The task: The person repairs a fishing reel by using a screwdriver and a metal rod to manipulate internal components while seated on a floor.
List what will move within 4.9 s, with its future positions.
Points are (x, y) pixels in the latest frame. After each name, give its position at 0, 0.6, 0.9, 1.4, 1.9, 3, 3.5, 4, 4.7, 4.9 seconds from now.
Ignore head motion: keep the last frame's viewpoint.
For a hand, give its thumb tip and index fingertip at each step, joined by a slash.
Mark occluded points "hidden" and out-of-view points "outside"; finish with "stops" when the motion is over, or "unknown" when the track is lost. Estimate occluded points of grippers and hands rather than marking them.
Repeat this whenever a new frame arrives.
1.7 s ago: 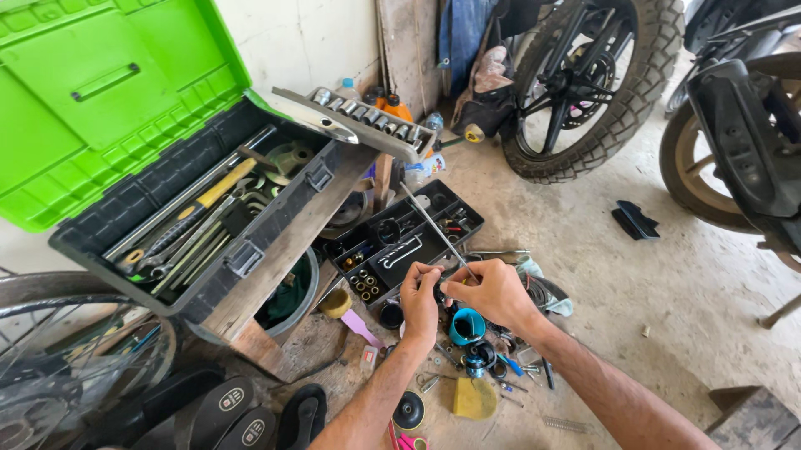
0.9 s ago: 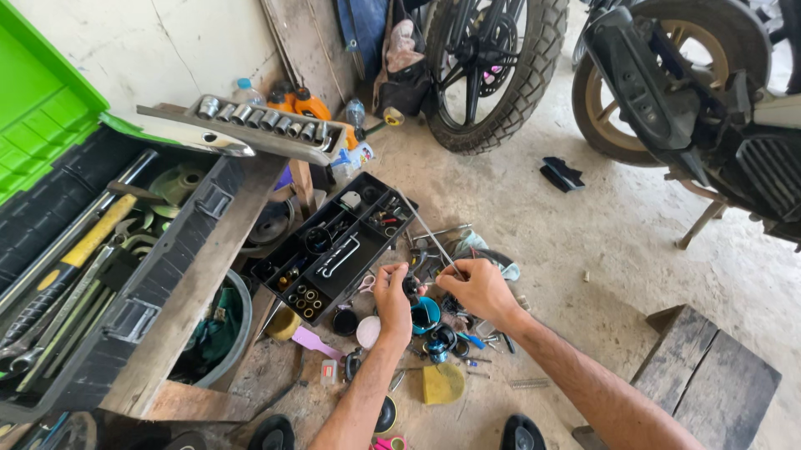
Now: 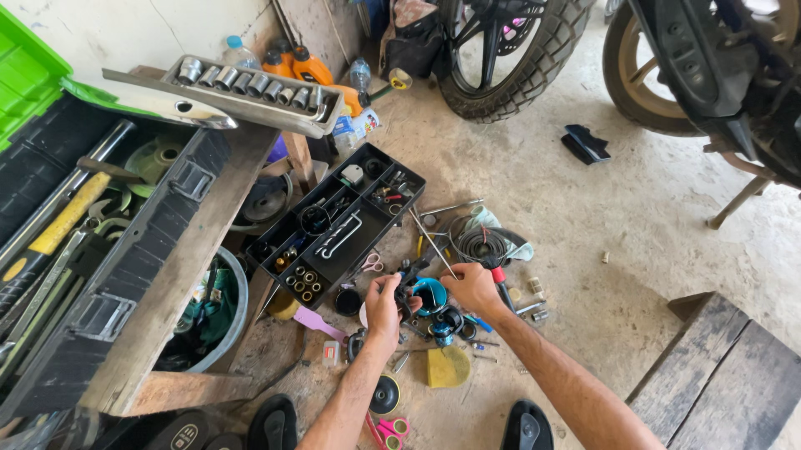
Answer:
long red-handled screwdriver: (443, 259) (468, 236) (498, 235) (494, 262) (465, 263) (433, 199) (431, 203) (433, 201) (462, 225) (453, 241)
black fishing reel body: (402, 297) (405, 262) (410, 231) (369, 193) (336, 194) (409, 250) (410, 247) (409, 254) (375, 262) (383, 271)
left hand: (395, 277)/(395, 280) (405, 248)/(396, 243) (408, 219)/(412, 215) (364, 161)/(365, 178) (331, 167)/(329, 192) (403, 211)/(405, 256) (401, 214)/(396, 242) (399, 217)/(395, 262) (372, 234)/(370, 261) (380, 248)/(377, 270)
right hand: (445, 280)/(445, 277) (493, 261)/(472, 240) (523, 265)/(503, 240) (526, 291)/(503, 256) (497, 287)/(471, 250) (423, 249)/(424, 239) (423, 257)/(428, 239) (428, 249)/(430, 240) (460, 250)/(462, 246) (454, 268)/(459, 261)

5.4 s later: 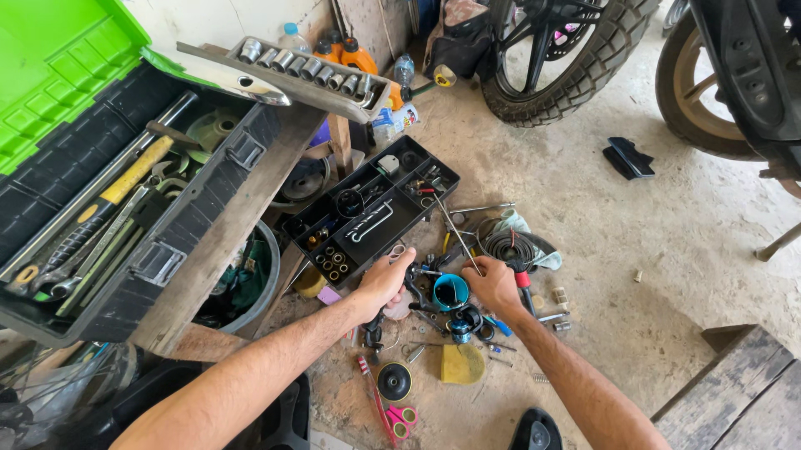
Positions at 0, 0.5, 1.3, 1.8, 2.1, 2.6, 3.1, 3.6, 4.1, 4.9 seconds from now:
long red-handled screwdriver: (468, 251) (435, 240) (335, 279) (334, 277) (336, 276) (325, 285) (335, 301) (340, 294) (333, 294) (337, 281)
black fishing reel body: (409, 275) (357, 241) (229, 233) (228, 232) (229, 233) (239, 239) (236, 252) (242, 248) (242, 252) (228, 238)
left hand: (411, 251)/(408, 271) (358, 216)/(346, 246) (234, 209)/(243, 230) (234, 211)/(232, 219) (237, 214)/(236, 222) (244, 223)/(244, 235) (228, 229)/(220, 225) (236, 231)/(225, 225) (240, 231)/(237, 235) (223, 211)/(230, 224)
right hand: (467, 269)/(468, 266) (452, 261)/(441, 242) (372, 299)/(353, 272) (369, 295)/(350, 274) (371, 294)/(353, 271) (371, 302)/(334, 276) (361, 315)/(337, 291) (364, 307)/(345, 286) (373, 316)/(337, 284) (361, 291)/(336, 285)

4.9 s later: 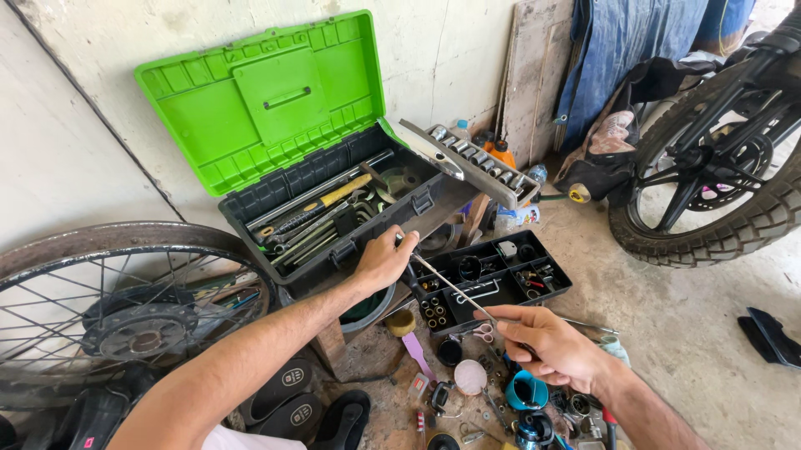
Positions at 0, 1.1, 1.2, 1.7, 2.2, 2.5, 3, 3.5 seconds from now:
long red-handled screwdriver: (483, 311) (499, 319) (506, 318) (498, 305) (519, 313) (521, 312) (524, 309) (550, 330)
black fishing reel body: (405, 254) (419, 262) (421, 258) (424, 255) (438, 258) (441, 253) (444, 256) (461, 264)
left hand: (414, 234)/(407, 245) (427, 238)/(418, 248) (431, 238)/(421, 249) (432, 235)/(424, 252) (445, 238)/(435, 247) (449, 232)/(440, 243) (451, 236)/(442, 246) (471, 242)/(460, 256)
right hand: (502, 325)/(478, 314) (508, 336)/(484, 303) (513, 327)/(490, 298) (531, 341)/(505, 300) (537, 331)/(514, 307) (534, 329)/(516, 314) (557, 333)/(535, 304) (568, 350)/(550, 330)

